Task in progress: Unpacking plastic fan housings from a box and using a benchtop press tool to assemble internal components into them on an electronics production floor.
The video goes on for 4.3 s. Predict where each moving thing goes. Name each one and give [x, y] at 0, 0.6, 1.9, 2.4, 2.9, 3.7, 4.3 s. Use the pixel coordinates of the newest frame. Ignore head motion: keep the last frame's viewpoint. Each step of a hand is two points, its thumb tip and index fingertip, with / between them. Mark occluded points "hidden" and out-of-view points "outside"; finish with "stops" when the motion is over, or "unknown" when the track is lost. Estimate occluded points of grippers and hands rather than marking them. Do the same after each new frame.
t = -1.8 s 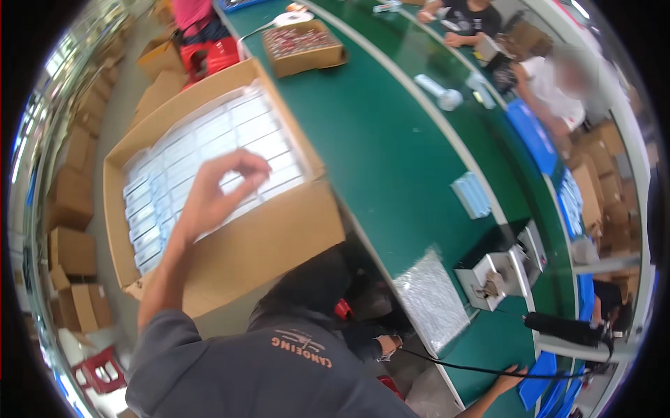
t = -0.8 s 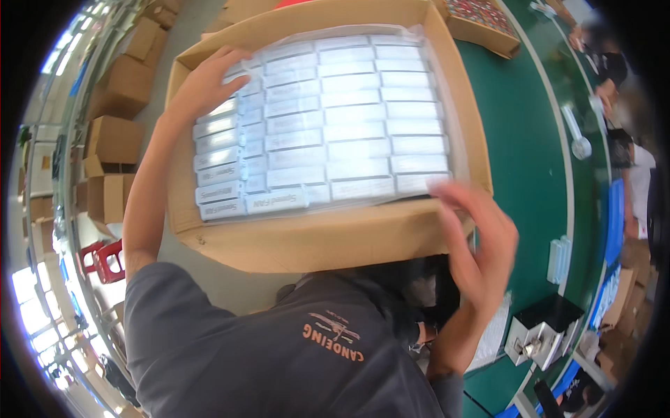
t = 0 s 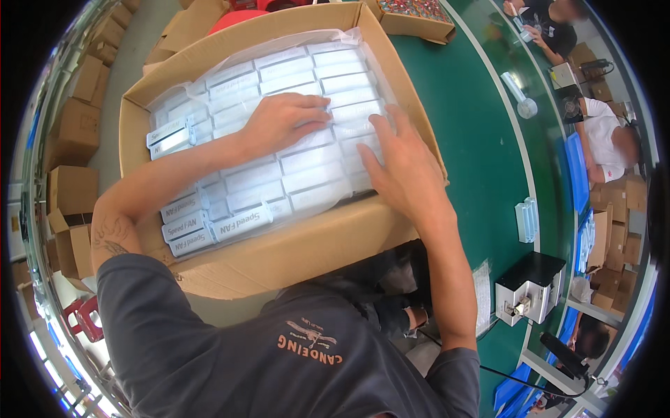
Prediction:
white foam sheet: [288, 146] [297, 153] [328, 137] [338, 136] [407, 123] [413, 118] [413, 118]
bunch of light blue fan housings: hidden hidden [235, 122] [234, 112] [290, 92] [293, 95] [292, 106]
pair of light blue fan housings: hidden hidden [236, 181] [236, 181] [236, 181] [236, 181] [289, 148]
left hand: [319, 127]/[327, 115] [328, 133]/[335, 121] [208, 131]/[206, 139] [224, 122]/[221, 85] [274, 125]/[280, 80] [280, 109]/[276, 102] [286, 137]/[289, 106]
right hand: [366, 148]/[381, 128] [342, 143]/[344, 123] [403, 134]/[397, 119] [427, 118]/[421, 115] [484, 98]/[480, 78] [337, 126]/[327, 117] [328, 142]/[318, 132]

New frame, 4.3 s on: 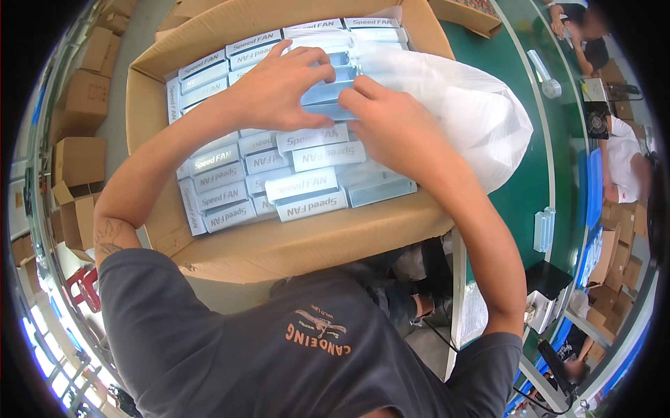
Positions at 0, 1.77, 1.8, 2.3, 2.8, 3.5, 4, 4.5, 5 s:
white foam sheet: [461, 115] [461, 115] [461, 115] [476, 126] [530, 145] [509, 277] [497, 287] [483, 279] [481, 282]
bunch of light blue fan housings: [329, 82] [335, 89] [336, 88] [337, 82] [287, 23] [540, 177] [539, 186] stops
pair of light blue fan housings: [319, 125] [331, 140] [332, 139] [323, 140] [337, 100] [508, 307] [494, 304] [486, 291] [483, 306]
light blue fan housing: [381, 191] [381, 191] [381, 191] [381, 191] [381, 191] [381, 191] [381, 191] [381, 191] [523, 233]
light blue fan housing: hidden hidden hidden hidden hidden [513, 140] [504, 142] [529, 193] [524, 191]
left hand: [320, 114]/[325, 81] [314, 113]/[333, 87] [315, 113]/[333, 86] [312, 114]/[321, 87] [283, 23]/outside [532, 177]/[537, 168] [534, 182]/[545, 171] [528, 191]/[538, 189] [513, 227]/[520, 225]
right hand: [366, 126]/[357, 114] [379, 169]/[378, 165] [376, 169]/[375, 164] [361, 170]/[351, 167] [383, 167]/[386, 158] [497, 323]/[500, 314] [484, 318]/[493, 314] [476, 304]/[486, 302] [470, 320]/[481, 315]

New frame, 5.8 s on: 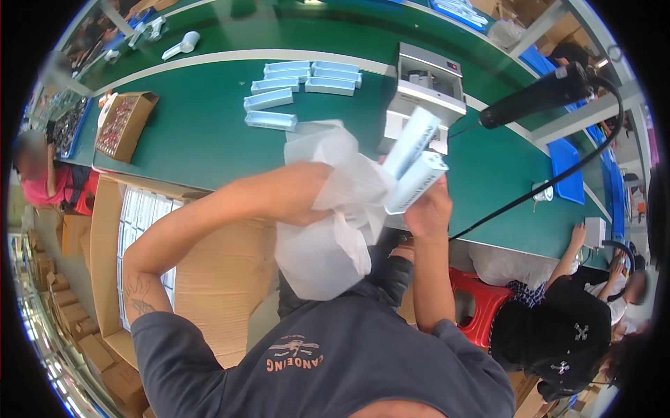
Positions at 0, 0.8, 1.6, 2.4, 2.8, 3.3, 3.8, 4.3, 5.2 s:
white foam sheet: [330, 214] [297, 285] [350, 273] [370, 241] [276, 213] [304, 249] [386, 272] [585, 244] [594, 279]
pair of light blue fan housings: [414, 162] [265, 112] [289, 109] stops
light blue fan housing: hidden hidden [184, 315] [174, 290] [137, 240] [333, 102] [345, 112] stops
left hand: [329, 214]/[347, 196] [301, 280]/[321, 276] [167, 263]/[158, 258] [180, 301]/[173, 298] [142, 255]/[132, 249] [317, 110]/[318, 100] [338, 186]/[347, 172] [344, 201]/[353, 195] [346, 210]/[350, 202]
right hand: [421, 182]/[418, 145] [263, 138]/[261, 129] [352, 250]/[347, 228] [379, 216]/[367, 194] [309, 178]/[291, 163] [331, 221]/[314, 212] [392, 261]/[381, 234] [587, 266]/[597, 259] [578, 283]/[589, 286]

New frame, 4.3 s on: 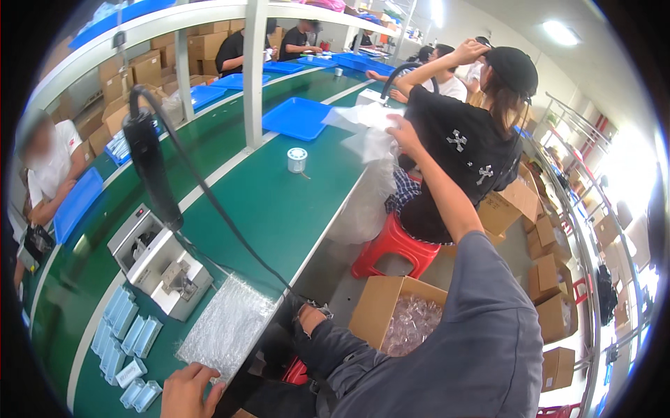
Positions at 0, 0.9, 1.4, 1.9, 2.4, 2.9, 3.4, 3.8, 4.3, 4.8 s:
white foam sheet: [364, 127] [405, 121] [437, 123] hidden hidden hidden hidden hidden hidden hidden
light blue fan housing: [148, 396] [148, 396] [148, 396] [148, 396] [148, 396] [148, 396] [148, 397] [144, 390] [138, 381] [138, 381]
light blue fan housing: [133, 393] [133, 393] [133, 393] [133, 393] [133, 393] [133, 393] [135, 389] [133, 383] [129, 374] [129, 374]
left hand: [215, 386]/[214, 375] [226, 387]/[220, 381] [230, 375]/[223, 368] [119, 347]/[119, 344] [129, 379]/[123, 372] [123, 385]/[119, 381] [162, 405]/[110, 380] [153, 356]/[126, 328] [113, 406]/[93, 392] unknown
right hand: [387, 129]/[385, 116] [403, 141]/[411, 128] [418, 138]/[422, 124] [274, 204]/[269, 200] [276, 208]/[276, 212] [274, 209]/[274, 213] [275, 210]/[274, 214] [275, 205]/[276, 210] [286, 189]/[282, 191] [302, 328]/[301, 351]

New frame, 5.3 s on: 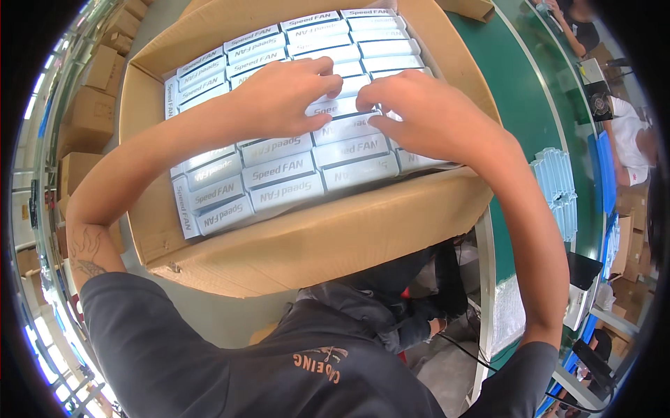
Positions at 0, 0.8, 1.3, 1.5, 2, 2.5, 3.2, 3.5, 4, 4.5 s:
row of light blue fan housings: [345, 120] [343, 118] [340, 116] [339, 116] [342, 116] [343, 122] [351, 123] [346, 119] [344, 83] [546, 228]
left hand: [321, 117]/[327, 95] [320, 111]/[319, 82] [319, 75]/[318, 48] [319, 79]/[318, 48] [322, 68]/[334, 57] [331, 81]/[329, 70] [331, 101]/[332, 74] [322, 101]/[329, 75] [317, 65]/[336, 31] [552, 203]/[567, 192]
right hand: [383, 115]/[374, 107] [380, 128]/[377, 120] [381, 150]/[371, 136] [381, 154]/[369, 136] [384, 152]/[377, 136] [379, 168]/[375, 158] [381, 183]/[380, 164] [372, 157]/[349, 122] [370, 120]/[355, 102] [530, 266]/[554, 250]

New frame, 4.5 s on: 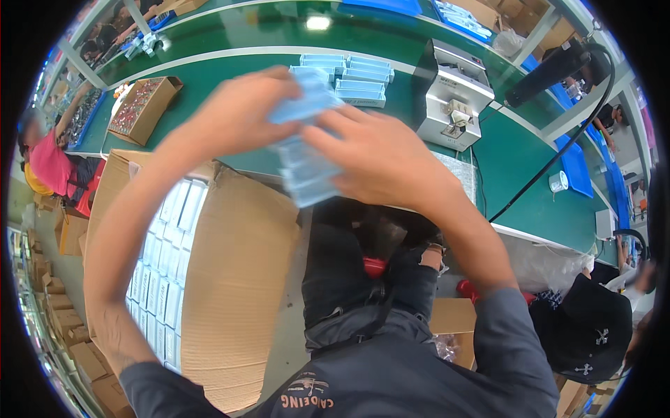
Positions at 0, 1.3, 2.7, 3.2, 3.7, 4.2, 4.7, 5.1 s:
row of light blue fan housings: [309, 136] [349, 135] [349, 135] [349, 135] [349, 135] [349, 135] [349, 135] hidden
bunch of light blue fan housings: hidden hidden hidden [112, 226] [136, 227] stops

